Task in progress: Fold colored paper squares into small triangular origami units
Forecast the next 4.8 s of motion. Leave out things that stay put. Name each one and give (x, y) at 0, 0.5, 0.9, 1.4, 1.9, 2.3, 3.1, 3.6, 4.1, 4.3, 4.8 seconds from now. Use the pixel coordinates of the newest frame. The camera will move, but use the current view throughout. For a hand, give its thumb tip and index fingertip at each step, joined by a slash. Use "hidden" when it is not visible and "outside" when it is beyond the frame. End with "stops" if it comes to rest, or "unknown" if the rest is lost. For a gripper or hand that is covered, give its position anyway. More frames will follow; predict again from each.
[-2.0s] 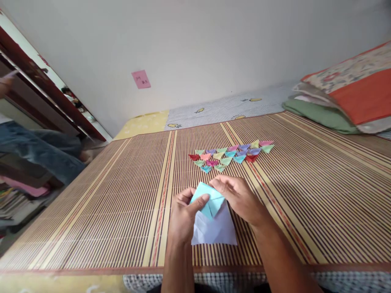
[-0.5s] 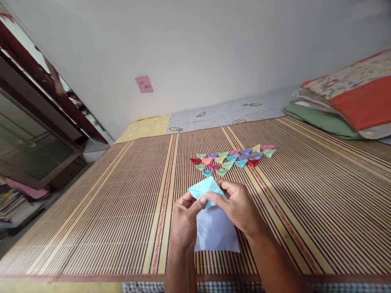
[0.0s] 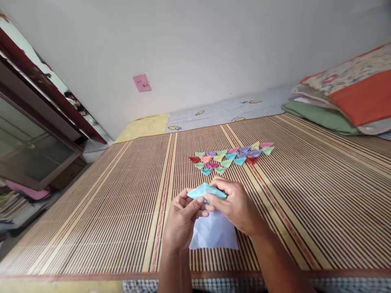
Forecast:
light blue origami paper: (206, 191) (205, 193) (205, 195) (201, 195) (198, 192) (199, 196) (203, 192) (205, 193) stops
left hand: (208, 197)/(202, 193) (208, 196)/(201, 196) (211, 199)/(205, 198) (193, 189)/(198, 198) (200, 195)/(198, 206) (203, 197)/(199, 209) (198, 193)/(197, 200) (199, 193)/(197, 202) (198, 194)/(196, 202) (198, 194)/(196, 201) (202, 194)/(196, 194)

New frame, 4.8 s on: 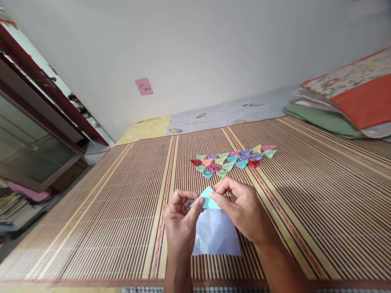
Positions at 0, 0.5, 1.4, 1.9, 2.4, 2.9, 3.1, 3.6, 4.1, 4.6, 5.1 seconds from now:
light blue origami paper: (208, 199) (209, 215) (205, 203) (206, 213) (211, 191) (209, 192) (209, 192) (208, 192) (210, 199) (208, 197) (193, 193)
left hand: (204, 198)/(198, 198) (210, 205)/(207, 208) (196, 195)/(197, 201) (200, 200)/(199, 209) (214, 202)/(208, 198) (201, 194)/(201, 200) (195, 195)/(196, 200) (217, 203)/(209, 199) (216, 202)/(213, 204) (214, 200)/(211, 204) (198, 195)/(194, 202)
right hand: (212, 192)/(218, 201) (210, 206)/(221, 213) (200, 201)/(209, 206) (215, 196)/(221, 208) (210, 190)/(218, 200) (207, 190)/(212, 200) (208, 189)/(213, 199) (207, 190)/(216, 203) (210, 188)/(216, 198) (208, 188)/(215, 198) (206, 197)/(215, 209)

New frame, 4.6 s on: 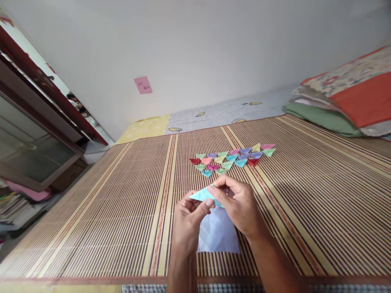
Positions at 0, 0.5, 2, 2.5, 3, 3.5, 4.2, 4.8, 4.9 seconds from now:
light blue origami paper: (206, 195) (192, 191) (202, 199) (209, 197) (210, 203) (202, 201) stops
left hand: (213, 199)/(210, 202) (197, 193)/(193, 201) (199, 193)/(198, 196) (201, 193)/(201, 200) (200, 192)/(208, 204) (198, 194)/(198, 198) (196, 189)/(200, 189) (210, 195)/(207, 205) (212, 195)/(209, 205)
right hand: (207, 187)/(214, 197) (204, 196)/(214, 207) (204, 201)/(206, 201) (212, 197)/(203, 192) (208, 197)/(197, 199) (207, 192)/(195, 196) (207, 189)/(202, 190) (208, 189)/(204, 195) (207, 189)/(203, 196)

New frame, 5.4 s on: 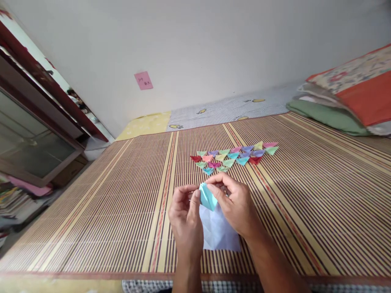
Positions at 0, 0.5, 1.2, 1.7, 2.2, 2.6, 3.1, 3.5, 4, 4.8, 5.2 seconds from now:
light blue origami paper: (208, 197) (208, 198) (209, 197) (206, 198) (209, 197) (210, 198) (205, 200) (208, 199) (207, 197) (242, 180) (230, 183)
left hand: (199, 188)/(198, 190) (201, 190)/(199, 192) (201, 190)/(200, 189) (197, 188)/(201, 196) (200, 189)/(205, 195) (208, 191)/(209, 193) (197, 188)/(203, 203) (201, 190)/(198, 187) (204, 191)/(200, 190) (231, 175)/(226, 172) (227, 179)/(220, 177)
right hand: (209, 184)/(206, 187) (208, 185)/(206, 189) (209, 184)/(207, 188) (207, 186)/(205, 191) (210, 184)/(208, 193) (210, 184)/(206, 191) (208, 190)/(207, 195) (208, 186)/(207, 193) (209, 185)/(207, 189) (240, 158)/(237, 163) (231, 163)/(227, 166)

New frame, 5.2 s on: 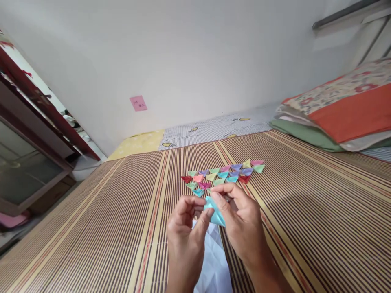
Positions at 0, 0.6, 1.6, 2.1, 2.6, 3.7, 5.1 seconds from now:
light blue origami paper: (214, 212) (203, 214) (202, 214) (197, 208) (199, 209) (201, 203) (203, 209)
left hand: (211, 207)/(204, 205) (196, 205)/(194, 210) (199, 205)/(199, 209) (189, 201)/(188, 205) (191, 202)/(189, 211) (194, 202)/(194, 213) (194, 204)/(195, 215)
right hand: (214, 191)/(211, 194) (202, 200)/(199, 203) (207, 200)/(201, 209) (196, 209)/(197, 215) (203, 208)/(215, 220) (207, 196)/(211, 211) (199, 208)/(199, 211)

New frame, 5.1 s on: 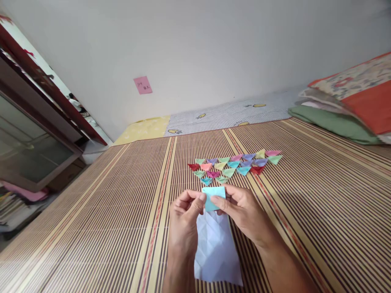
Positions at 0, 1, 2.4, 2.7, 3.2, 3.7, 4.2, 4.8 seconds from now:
light blue origami paper: (214, 199) (245, 268) (230, 212) (227, 210) (208, 197) stops
left hand: (205, 193)/(204, 204) (225, 195)/(221, 210) (203, 188)/(208, 201) (224, 201)/(217, 203) (209, 193)/(198, 192) (203, 194)/(206, 191) (205, 201)/(206, 189) (206, 201)/(210, 195)
right hand: (210, 197)/(209, 200) (229, 235)/(235, 245) (223, 191)/(227, 201) (220, 191)/(224, 200) (221, 186)/(219, 191) (220, 192)/(219, 194) (222, 200)/(215, 191) (220, 197)/(215, 194)

